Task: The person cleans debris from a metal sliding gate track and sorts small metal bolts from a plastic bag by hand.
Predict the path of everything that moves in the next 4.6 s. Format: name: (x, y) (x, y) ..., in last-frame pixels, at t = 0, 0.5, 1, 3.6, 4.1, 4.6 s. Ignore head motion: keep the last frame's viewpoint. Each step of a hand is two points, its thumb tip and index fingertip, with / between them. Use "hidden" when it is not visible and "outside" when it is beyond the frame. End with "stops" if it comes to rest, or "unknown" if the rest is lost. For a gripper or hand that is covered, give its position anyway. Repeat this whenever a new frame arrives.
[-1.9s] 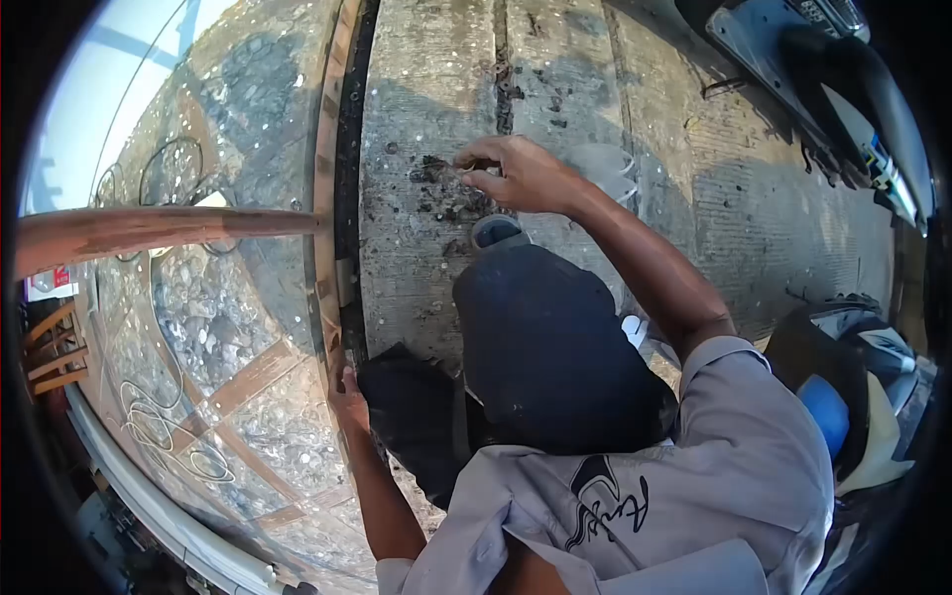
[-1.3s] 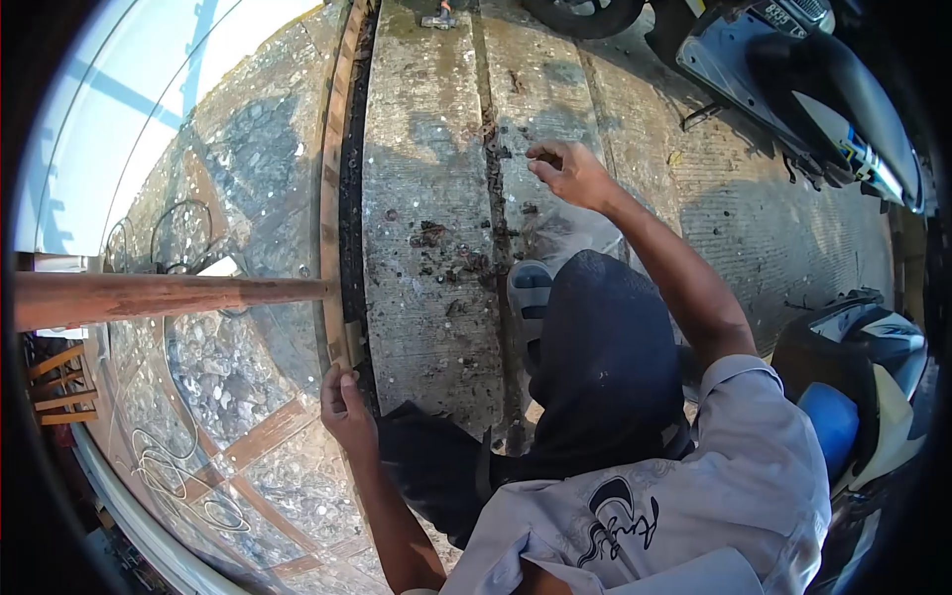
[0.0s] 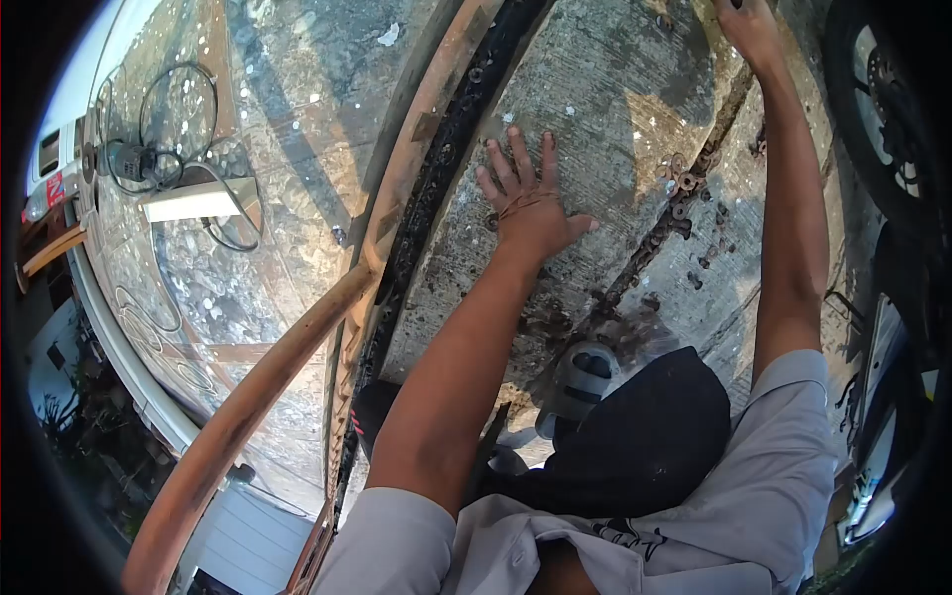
hammer with orange and black handle: (735, 4) (670, 279) (479, 266) (633, 203) stops
left hand: (594, 224)/(542, 135) (579, 353)/(533, 294) (499, 346)/(496, 323) unknown
right hand: outside (804, 339)/(752, 324) (467, 276)/(477, 256) unknown

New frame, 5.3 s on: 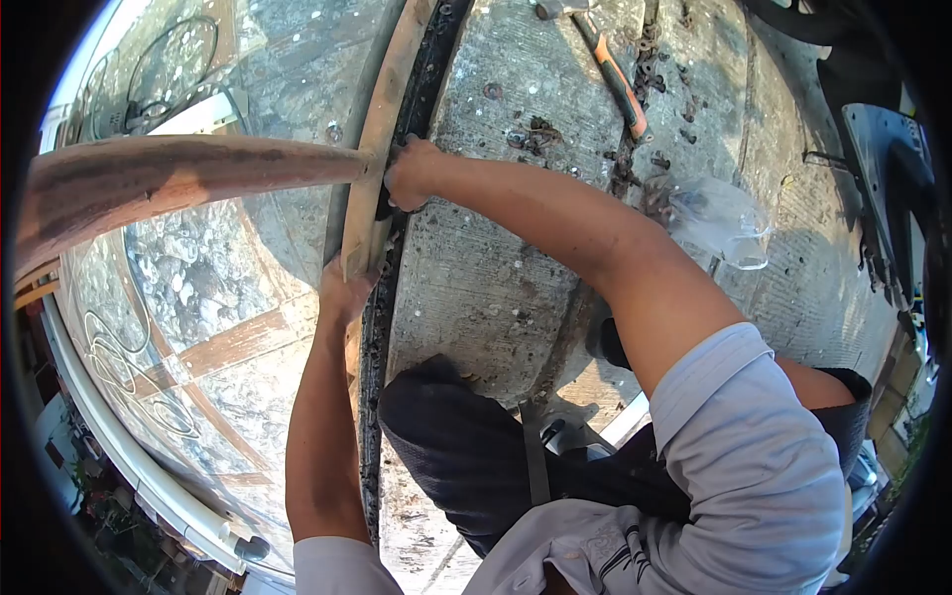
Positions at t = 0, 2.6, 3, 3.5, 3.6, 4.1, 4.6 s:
left hand: (374, 270)/(371, 253) (356, 400)/(336, 389) (369, 413)/(331, 394) (354, 390)/(334, 373) stops
right hand: (406, 197)/(403, 183) (301, 179)/(327, 116) (490, 255)/(505, 199) (452, 84)/(465, 67) (434, 77)/(447, 61) (366, 298)/(365, 264) (377, 309)/(378, 279)

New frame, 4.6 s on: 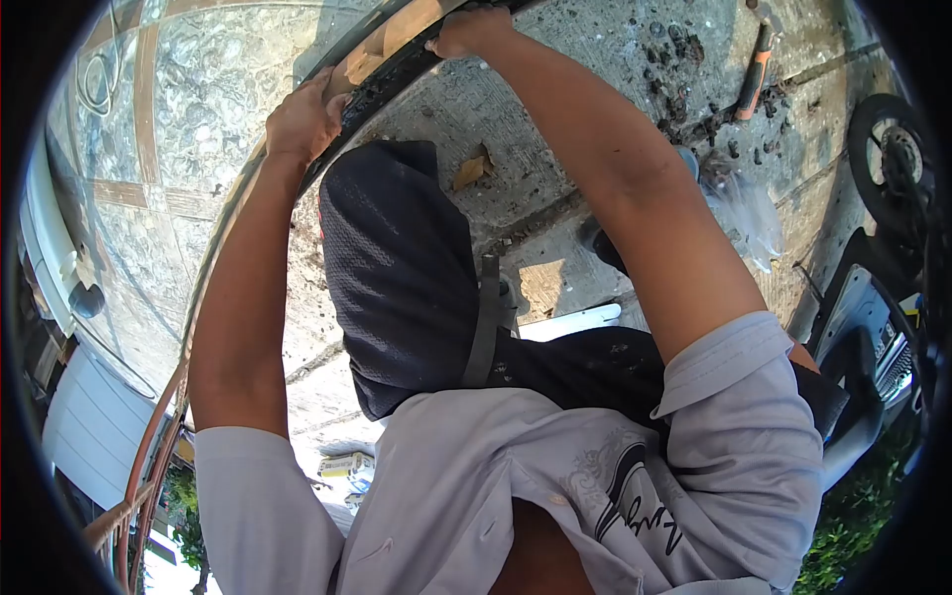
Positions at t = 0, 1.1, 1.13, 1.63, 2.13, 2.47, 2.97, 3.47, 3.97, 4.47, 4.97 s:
right hand: (431, 44)/(451, 26) (442, 43)/(462, 33) (443, 43)/(463, 31) (573, 56)/(572, 18) (459, 35)/(477, 24) (443, 30)/(465, 24) (494, 40)/(509, 34) (427, 53)/(445, 38) (552, 45)/(560, 43) (412, 68)/(421, 54) (402, 75)/(415, 66)

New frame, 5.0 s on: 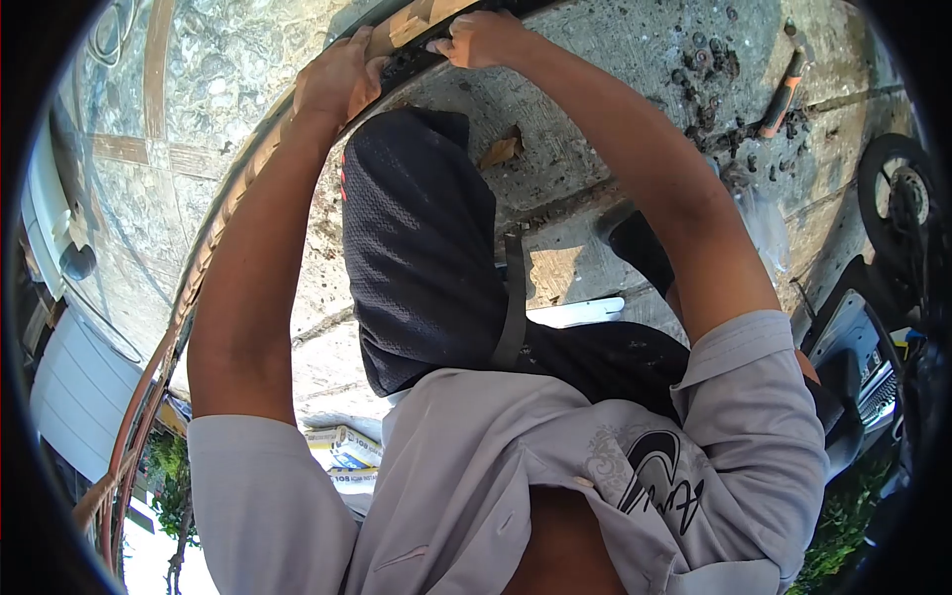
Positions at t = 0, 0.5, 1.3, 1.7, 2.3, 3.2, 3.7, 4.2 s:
right hand: (443, 46)/(456, 39) (500, 50)/(499, 29) (422, 63)/(426, 40) (424, 60)/(434, 42) (449, 73)/(463, 49) (414, 65)/(413, 60) (403, 62)/(402, 59) (430, 69)/(436, 65)

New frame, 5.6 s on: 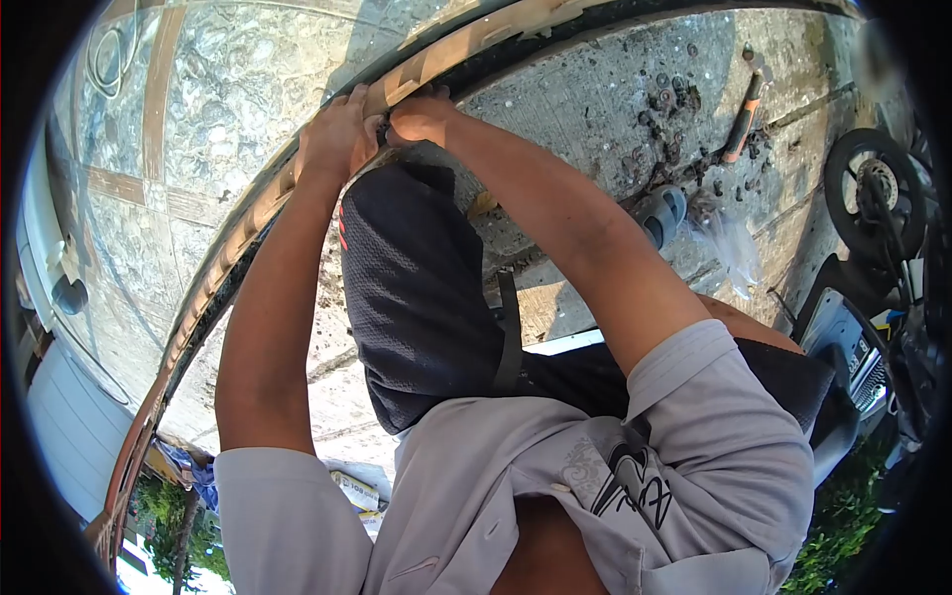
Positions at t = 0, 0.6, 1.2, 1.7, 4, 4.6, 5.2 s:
right hand: (395, 135)/(395, 111) (393, 108)/(397, 88) (498, 132)/(501, 120) (457, 82)/(466, 57) unknown

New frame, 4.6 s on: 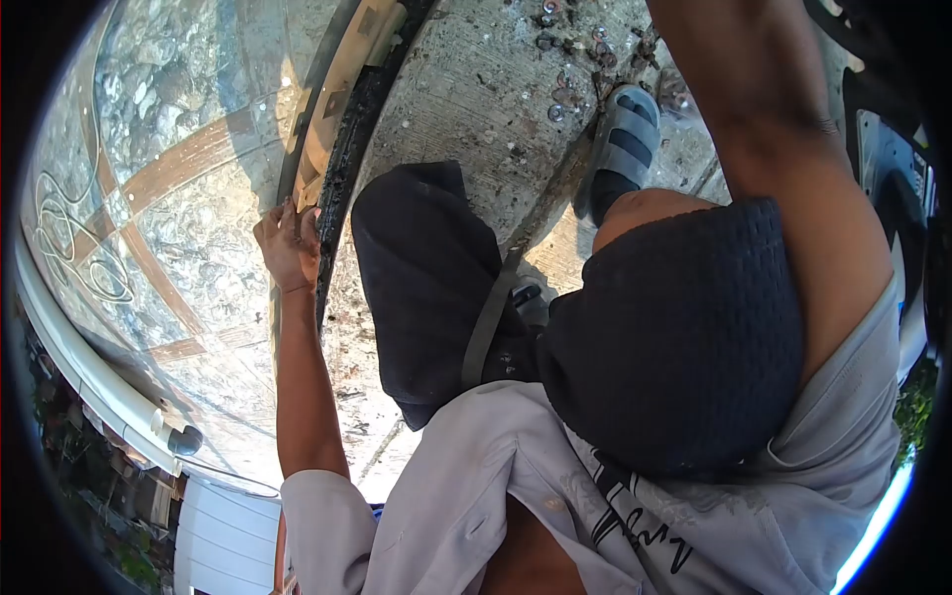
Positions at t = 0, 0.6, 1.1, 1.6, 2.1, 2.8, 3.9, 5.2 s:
clear plastic bag of bolts: (678, 95) (678, 95) (678, 95) (678, 95) (707, 87) hidden (754, 59) (754, 59)

